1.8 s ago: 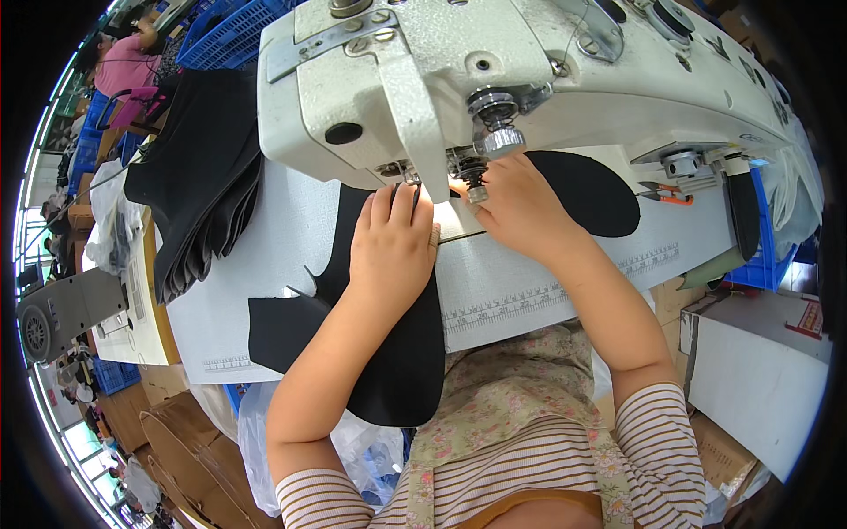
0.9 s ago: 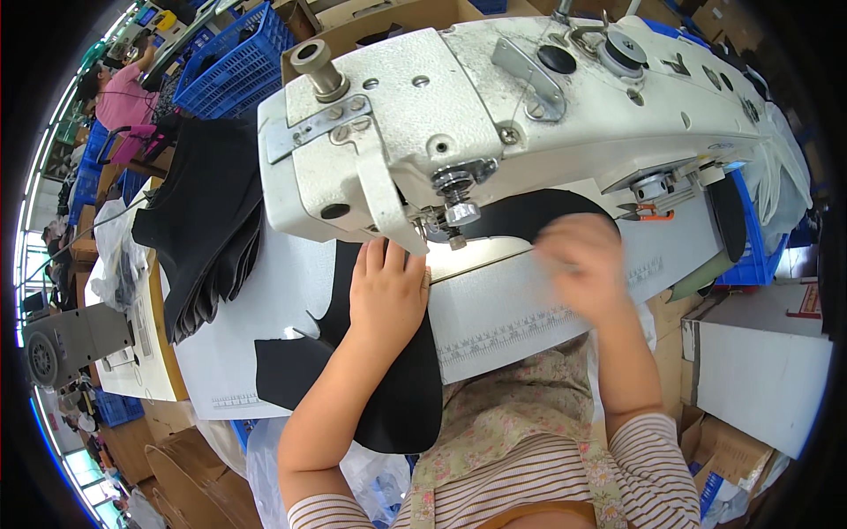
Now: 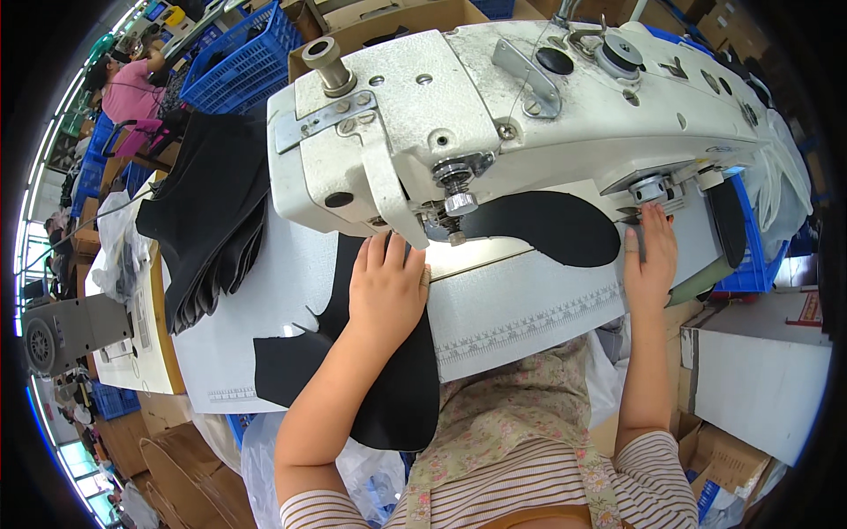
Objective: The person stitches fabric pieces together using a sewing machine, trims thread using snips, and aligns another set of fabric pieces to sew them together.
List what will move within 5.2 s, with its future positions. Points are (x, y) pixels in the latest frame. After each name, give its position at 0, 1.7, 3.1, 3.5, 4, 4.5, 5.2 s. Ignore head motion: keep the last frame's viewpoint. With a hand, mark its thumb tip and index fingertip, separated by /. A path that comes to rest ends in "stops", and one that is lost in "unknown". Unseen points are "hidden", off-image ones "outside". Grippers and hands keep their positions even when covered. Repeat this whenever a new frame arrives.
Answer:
black fabric shoe upper: (390, 370) (340, 318) (331, 301) (329, 288) (324, 274) (324, 264) (317, 261)
black oval fabric sole piece: (543, 220) (528, 317) (466, 321) (463, 311) (455, 301) (455, 290) (463, 272)
left hand: (424, 267)/(416, 250) (433, 285)/(411, 240) (430, 298)/(417, 250) (423, 291)/(413, 245) (417, 281)/(410, 235) (419, 279)/(410, 237) (417, 291)/(410, 239)
right hand: (635, 231)/(647, 202) (460, 257)/(456, 240) (455, 282)/(448, 258) (451, 276)/(436, 251) (443, 265)/(432, 242) (441, 259)/(434, 239) (457, 264)/(449, 235)

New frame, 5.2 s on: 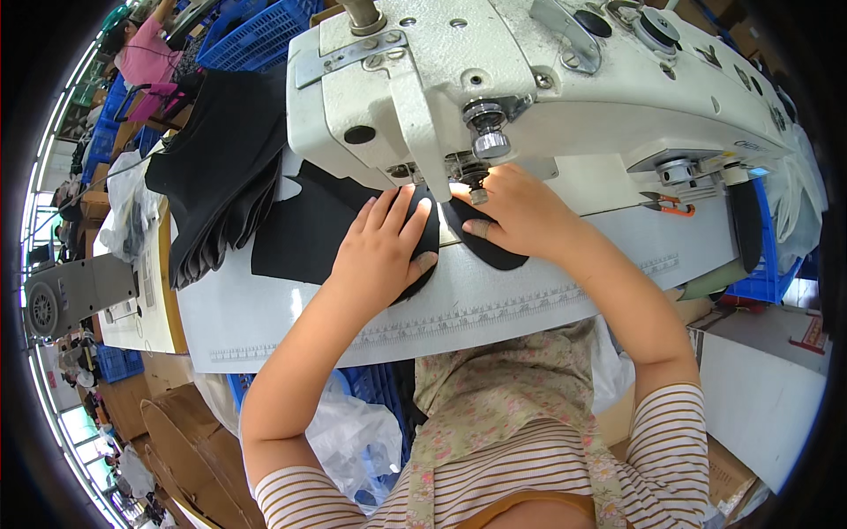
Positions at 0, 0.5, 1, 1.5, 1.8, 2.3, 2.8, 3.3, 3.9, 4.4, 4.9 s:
black fabric shoe upper: (328, 218) (324, 212) (317, 211) stops
black oval fabric sole piece: (479, 238) (476, 222) (477, 215) (487, 204) (471, 206) (475, 215) (457, 205) (450, 199) hidden hidden hidden
left hand: (429, 255)/(426, 201) (430, 239)/(419, 195) (423, 228)/(410, 192) (413, 245)/(412, 207) (380, 267)/(404, 237) (390, 263)/(417, 259) (402, 254)/(427, 250) (404, 237)/(425, 227) (415, 229)/(422, 213) (419, 211)/(422, 204) (416, 220)/(421, 203)
right hand: (473, 231)/(467, 200) (460, 208)/(495, 196) (463, 194)/(473, 186) (483, 209)/(486, 192) (495, 220)/(488, 204) (502, 218)/(492, 217) (492, 218)/(478, 213) (481, 207)/(472, 199) (473, 203)/(471, 196) (457, 209)/(457, 205) (464, 208)/(467, 199)

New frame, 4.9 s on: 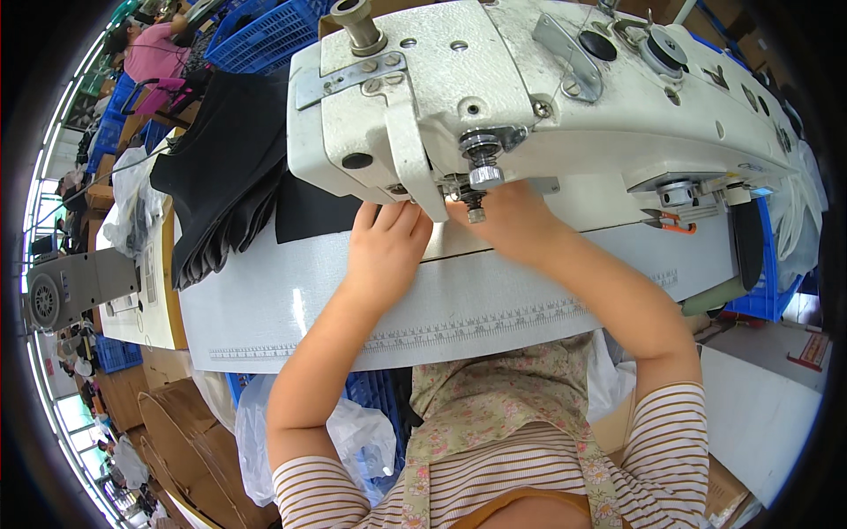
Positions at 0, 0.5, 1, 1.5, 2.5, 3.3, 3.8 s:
black fabric shoe upper: (322, 212) (319, 206) (323, 210) (328, 213) (309, 205) (338, 231) (340, 228)
left hand: (418, 230)/(423, 214) (410, 232)/(411, 223) (416, 243)/(417, 234) (424, 242)/(424, 233) (394, 223)/(398, 213) (412, 251)/(415, 235) (420, 237)/(417, 234)
right hand: (466, 219)/(470, 210) (483, 202)/(487, 192) (484, 210)/(488, 204) (476, 224)/(467, 216) (493, 214)/(492, 207) (481, 229)/(484, 223) (467, 230)/(467, 223)

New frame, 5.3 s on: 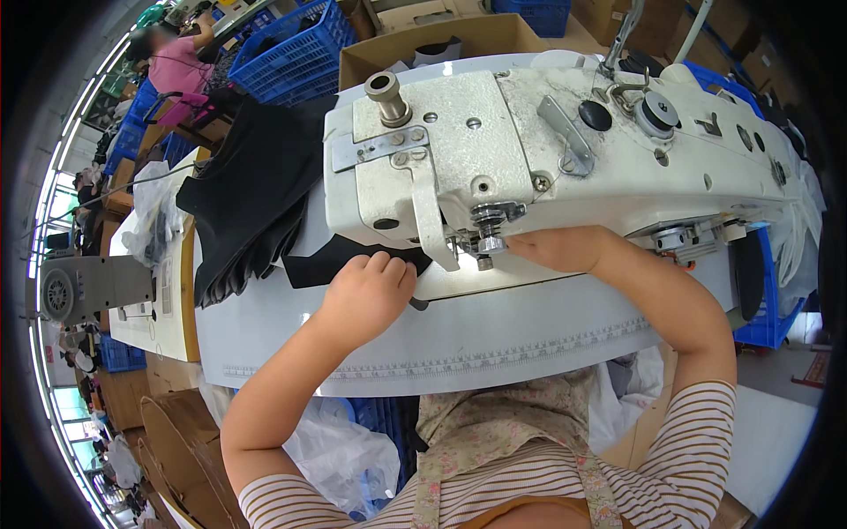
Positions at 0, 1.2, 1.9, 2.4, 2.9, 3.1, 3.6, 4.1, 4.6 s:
black fabric shoe upper: (337, 258) (372, 246) (381, 249) (374, 246) (363, 266) (370, 261) (378, 260) (380, 256) (380, 251)
left hand: (399, 288)/(406, 271) (424, 290)/(432, 272) (433, 281)/(434, 274) (438, 281)/(437, 274) (429, 297)/(426, 290) (435, 293)/(431, 282) (434, 298)/(431, 293) (439, 282)/(437, 279) (441, 272)/(433, 268)
right hand: (513, 248)/(503, 235) (501, 266)/(500, 259) (484, 265)/(470, 252) (479, 267)/(477, 256) (507, 278)/(504, 270) (498, 279)/(494, 271) (491, 277)/(493, 269) (484, 267)/(489, 261) (487, 260)/(491, 256)

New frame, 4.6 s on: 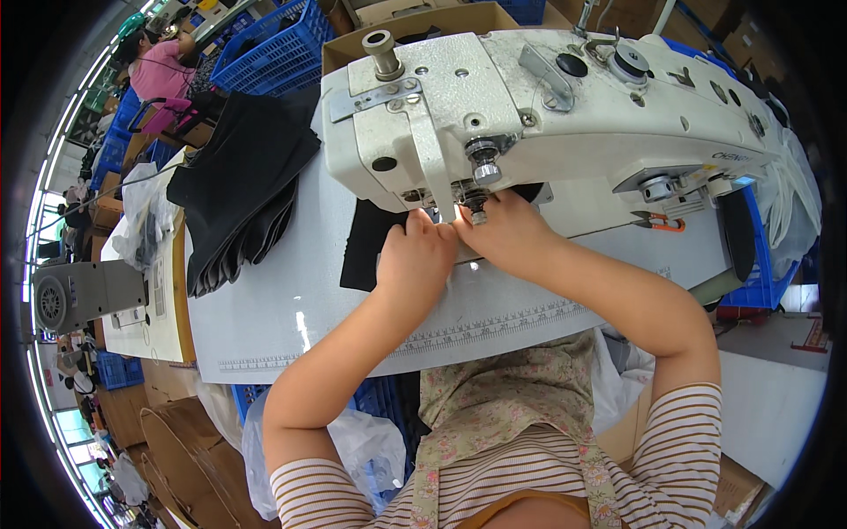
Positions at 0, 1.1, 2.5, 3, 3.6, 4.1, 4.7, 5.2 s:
black fabric shoe upper: (373, 227) (403, 230) (399, 222) (389, 223) (385, 219) (385, 216) (386, 214) hidden
black oval fabric sole piece: (525, 192) (506, 204) (508, 197) (507, 195) hidden hidden hidden hidden
left hand: (435, 245)/(427, 241) (428, 275)/(431, 272) (427, 261)/(430, 252) (429, 248)/(430, 242) (435, 243)/(442, 232) (430, 238)/(430, 231) stops
right hand: (479, 229)/(483, 226) (475, 260)/(475, 243) (481, 251)/(481, 239) (475, 248)/(477, 237) (506, 202)/(507, 194) (501, 218)/(503, 213) (487, 233)/(475, 223) (469, 250)/(467, 242)

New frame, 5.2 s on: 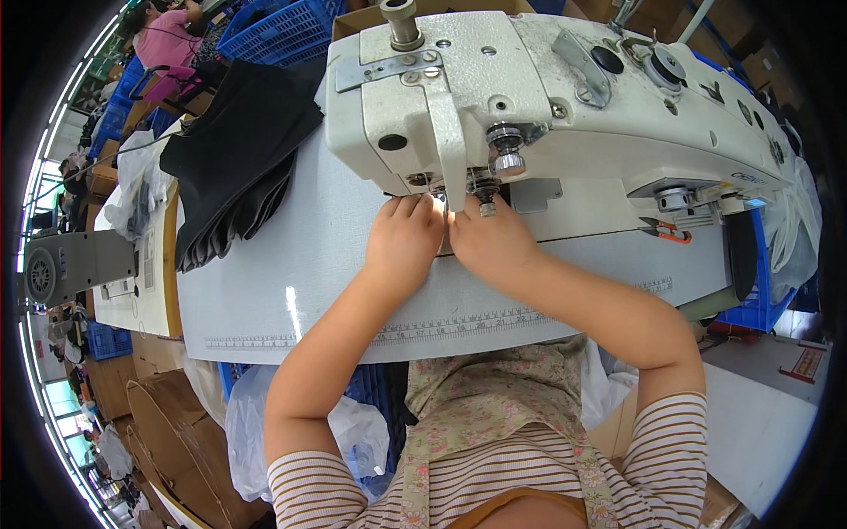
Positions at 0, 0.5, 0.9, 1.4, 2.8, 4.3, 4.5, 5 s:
left hand: (429, 229)/(430, 217) (424, 222)/(424, 215) (418, 216)/(421, 207) (419, 207)/(409, 203) (428, 229)/(428, 228) (434, 231)/(431, 229) (430, 233)/(432, 220) (426, 235)/(432, 216)
right hand: (470, 239)/(469, 232) (467, 246)/(466, 234) (463, 236)/(468, 230) (493, 216)/(492, 211) (469, 231)/(473, 230) (466, 231)/(470, 227) (467, 229)/(473, 226) (476, 224)/(458, 208)

